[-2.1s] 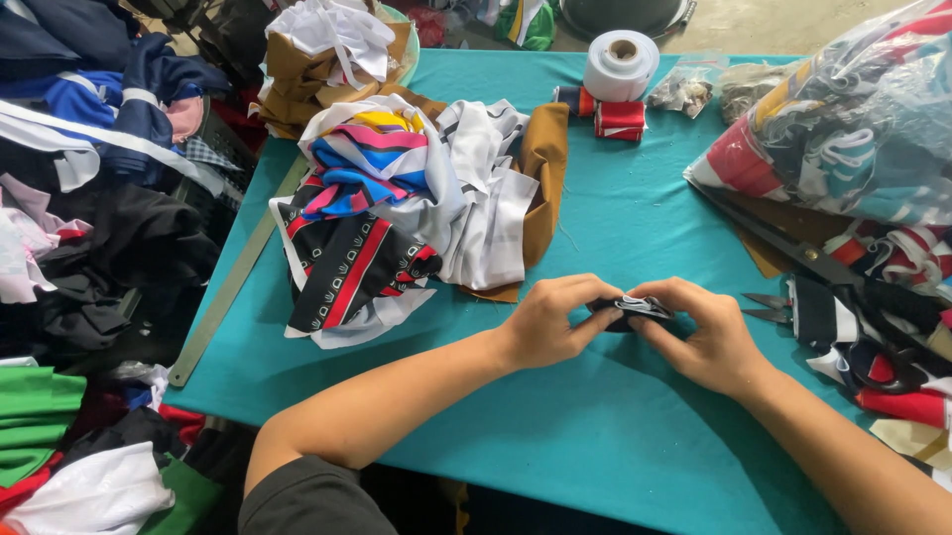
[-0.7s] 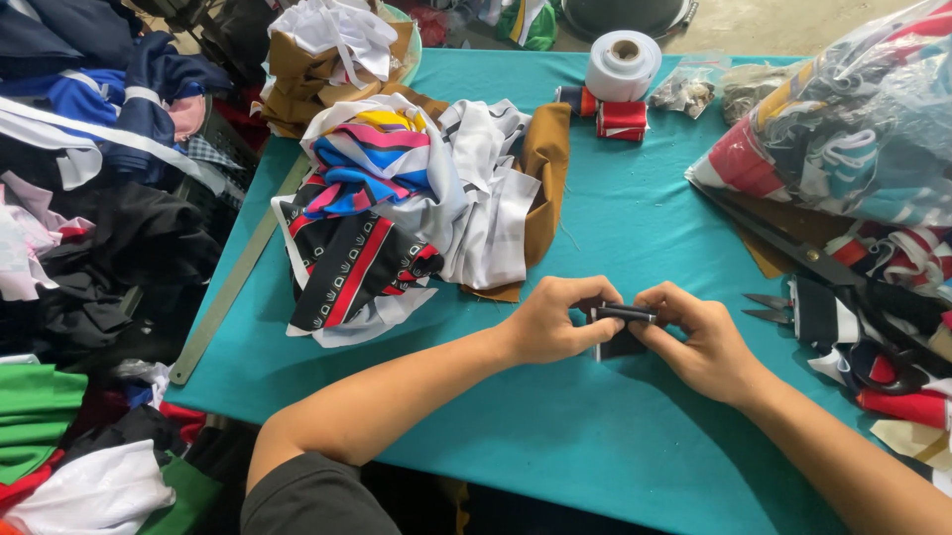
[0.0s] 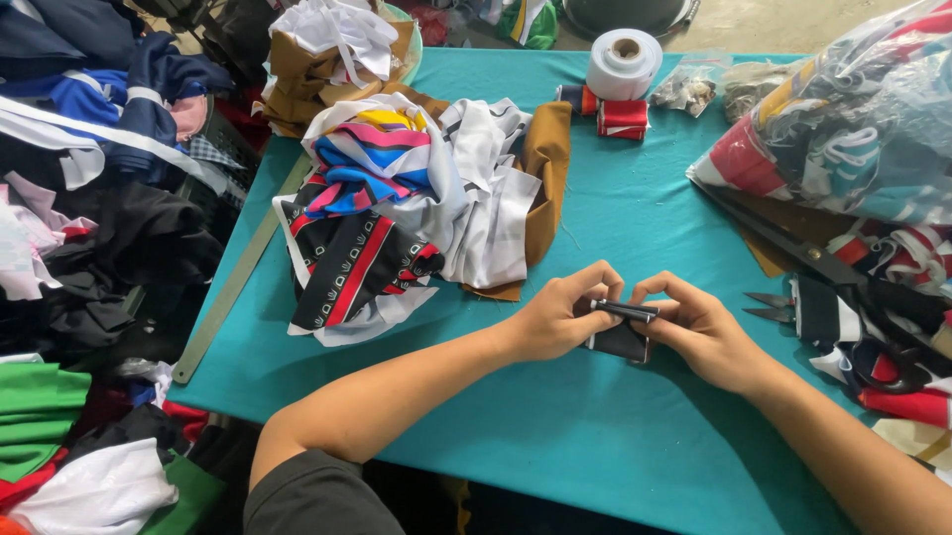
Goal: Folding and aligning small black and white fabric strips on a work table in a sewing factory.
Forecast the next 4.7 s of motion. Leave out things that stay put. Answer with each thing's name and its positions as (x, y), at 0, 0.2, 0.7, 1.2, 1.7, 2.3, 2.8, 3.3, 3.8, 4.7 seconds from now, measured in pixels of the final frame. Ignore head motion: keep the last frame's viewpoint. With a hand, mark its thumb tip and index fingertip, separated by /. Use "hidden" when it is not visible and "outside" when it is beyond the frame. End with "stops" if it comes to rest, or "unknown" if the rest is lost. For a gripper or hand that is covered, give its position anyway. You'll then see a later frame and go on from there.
rolled black fabric strip with white edge: (623, 322) (624, 326) (625, 327) (626, 328) (626, 321) (625, 314) (631, 313) (627, 304) (625, 310) (760, 244)
left hand: (611, 316)/(613, 306) (613, 318)/(616, 309) (614, 309)/(626, 307) (616, 325)/(621, 317) (622, 319)/(620, 315) (614, 317)/(621, 301) (617, 312)/(615, 304) (621, 312)/(615, 294) (624, 318)/(618, 315) (755, 223)/(741, 252)
right hand: (642, 323)/(628, 307) (640, 321)/(627, 312) (651, 316)/(635, 309) (644, 313)/(629, 304) (633, 315)/(623, 302) (636, 320)/(628, 299) (640, 315)/(628, 306) (637, 318)/(632, 300) (634, 325)/(630, 308) (754, 252)/(757, 245)

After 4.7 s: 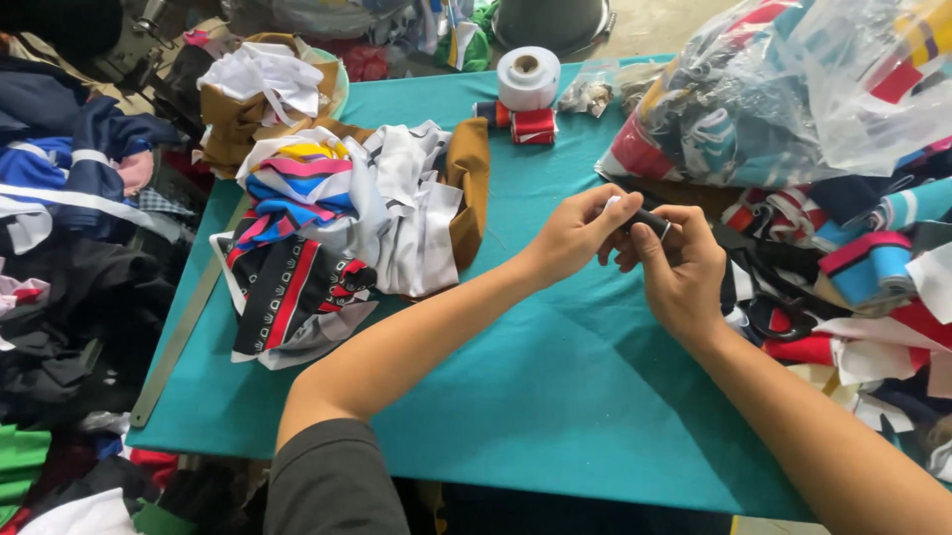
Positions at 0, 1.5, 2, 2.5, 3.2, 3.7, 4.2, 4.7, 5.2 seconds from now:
rolled black fabric strip with white edge: (646, 220) (604, 237) (608, 240) hidden hidden hidden hidden hidden (616, 226)
long black and white fabric strip: (736, 282) (736, 282) (736, 282) (736, 282) (736, 282) (696, 276) (694, 301) (647, 281) (649, 255)
large black tailor scissors: (747, 245) (747, 245) (747, 245) (712, 234) (703, 185) (689, 191) (672, 206) (659, 227) (659, 227)
left hand: (635, 201)/(633, 230) (642, 231)/(605, 251) (643, 237)/(605, 250) (666, 302)/(687, 274) (675, 312)/(684, 300) (666, 288)/(679, 294) (678, 298)/(686, 287) (664, 260)/(652, 257) (645, 217)/(651, 229)

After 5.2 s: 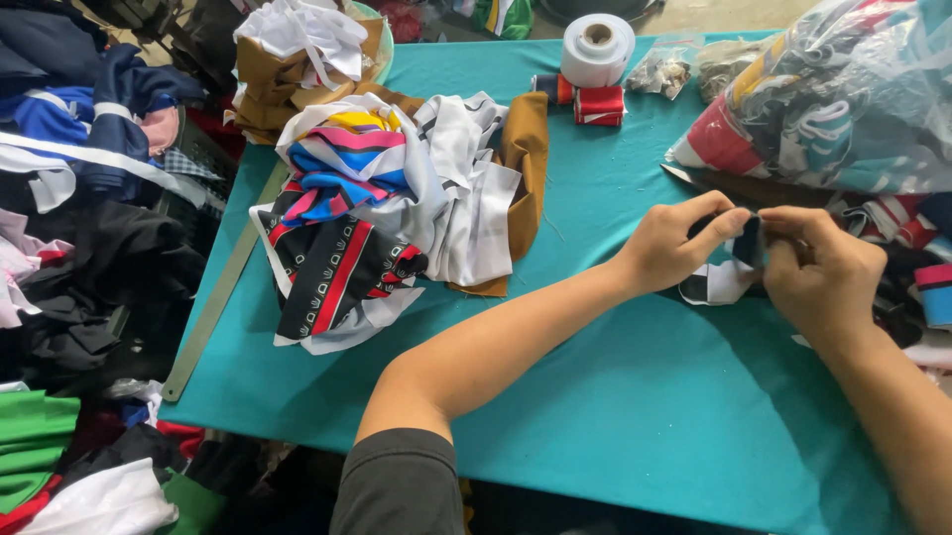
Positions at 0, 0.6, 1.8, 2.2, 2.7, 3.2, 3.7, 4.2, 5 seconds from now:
long black and white fabric strip: (735, 260) (727, 248) (707, 251) (661, 277) (656, 263) (668, 258) (672, 259) (676, 276) (672, 280)
left hand: (740, 220)/(738, 232) (736, 226)/(738, 206) (701, 223)/(692, 248) (644, 281)/(660, 228) (625, 271)/(647, 258) (645, 282)/(662, 256) (662, 315)/(683, 267) (646, 296)/(686, 291) (645, 296)/(658, 289)
right hand: (788, 228)/(768, 216) (777, 225)/(774, 203) (725, 241)/(723, 212) (697, 252)/(688, 230) (715, 275)/(712, 222) (741, 277)/(701, 279) (661, 326)/(650, 272) (688, 304)/(662, 297) (678, 325)/(656, 304)

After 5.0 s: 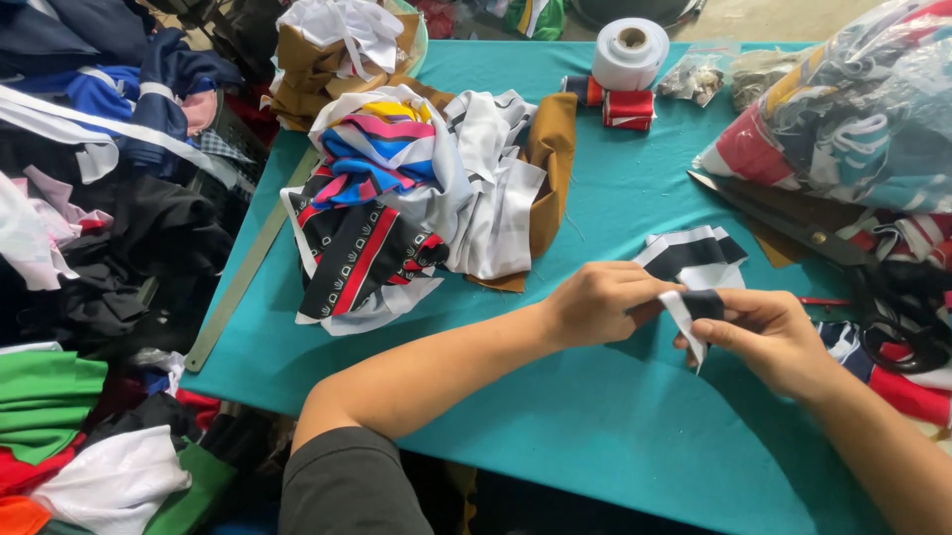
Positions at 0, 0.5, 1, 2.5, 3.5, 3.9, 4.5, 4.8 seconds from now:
long black and white fabric strip: (693, 285) (684, 282) (685, 289) (701, 320) (679, 314) (679, 311) (698, 313) (699, 318)
left hand: (664, 301)/(678, 294) (641, 280)/(674, 257) (641, 293)/(681, 276) (680, 319)/(710, 283) (624, 300)/(631, 294) (603, 250)/(612, 255) (665, 301)/(706, 277) (671, 310)/(701, 273)
right hand: (697, 331)/(675, 309) (677, 326)/(671, 314) (678, 328)/(676, 330) (685, 342)/(673, 342) (711, 334)/(714, 351) (735, 347)/(704, 340) (712, 315)/(684, 307) (708, 318)/(683, 323)

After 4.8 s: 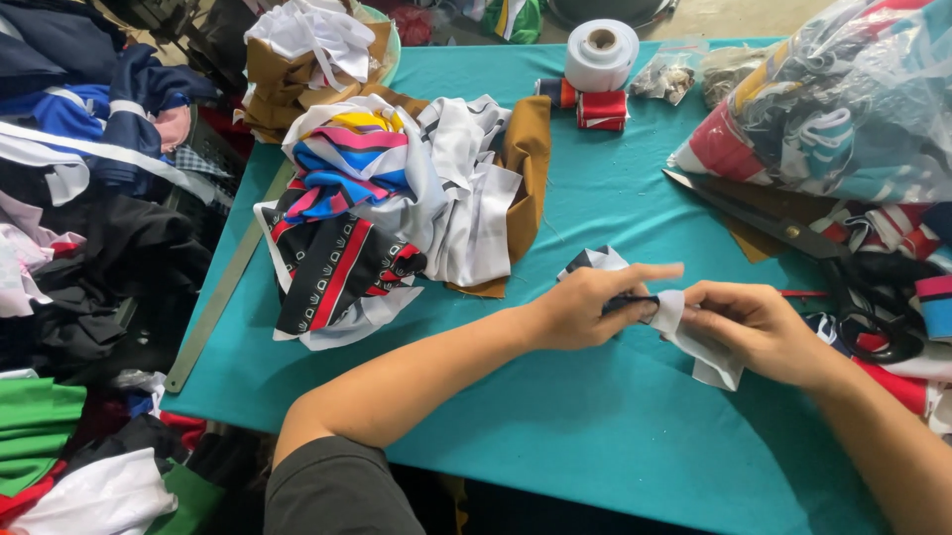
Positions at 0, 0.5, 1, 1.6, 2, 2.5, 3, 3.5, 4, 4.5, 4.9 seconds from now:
rolled black fabric strip with white edge: (625, 303) (573, 229) (575, 239) (578, 253) (593, 278) (613, 309) (615, 325) (609, 301) (613, 302) stops
long black and white fabric strip: (677, 317) (608, 291) (642, 339) (652, 299) (667, 291) (665, 309) (662, 317) (669, 306) (674, 286) (668, 294) (663, 301)
left hand: (650, 310)/(676, 272) (592, 226)/(591, 233) (645, 322)/(668, 317) (600, 240)/(609, 235) (632, 273)/(629, 274) (644, 309)/(638, 321) (647, 333)/(647, 338) (638, 301)/(636, 312) (645, 300)/(646, 300) (652, 322)/(654, 313) (648, 315)/(662, 302)
right hand: (686, 316)/(662, 322) (682, 325)/(659, 299) (648, 354)/(623, 327) (689, 340)/(690, 349) (698, 290)/(692, 315) (685, 318)/(672, 322) (678, 330)/(672, 332) (685, 312)/(678, 306) (699, 284)/(690, 280) (684, 298)/(677, 289) (678, 304)/(664, 292)

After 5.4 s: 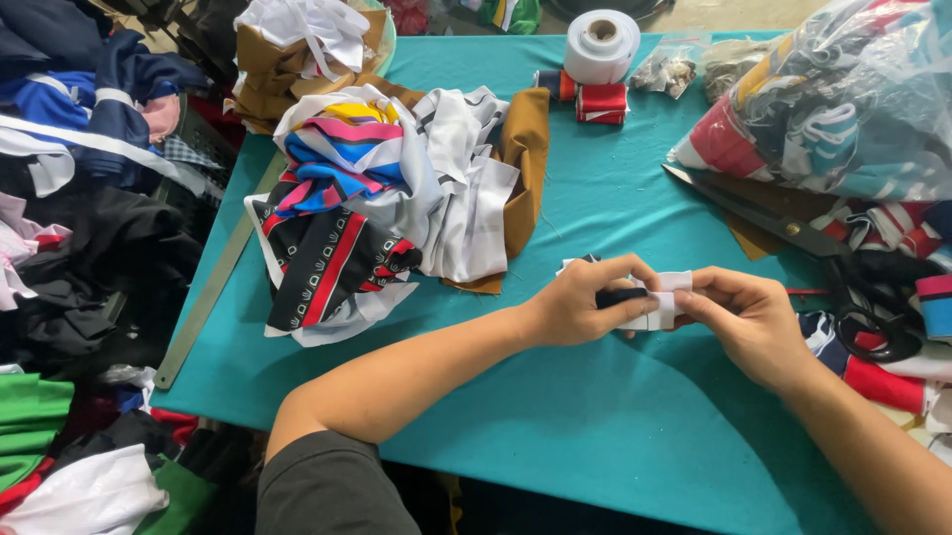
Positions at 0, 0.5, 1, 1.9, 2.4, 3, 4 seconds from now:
long black and white fabric strip: (662, 300) (656, 299) (655, 304) (695, 257) (676, 269) (634, 258) (632, 262)
left hand: (651, 308)/(653, 296) (648, 299)/(640, 289) (658, 313)/(648, 284) (625, 268)/(596, 275) (590, 307)/(562, 303) (510, 280)/(500, 281) (519, 292)/(524, 271)
right hand: (681, 300)/(663, 291) (672, 311)/(656, 301) (671, 308)/(663, 306) (790, 218)/(786, 226) (789, 216)/(780, 222) (754, 233)/(758, 233) (752, 232)/(755, 232)

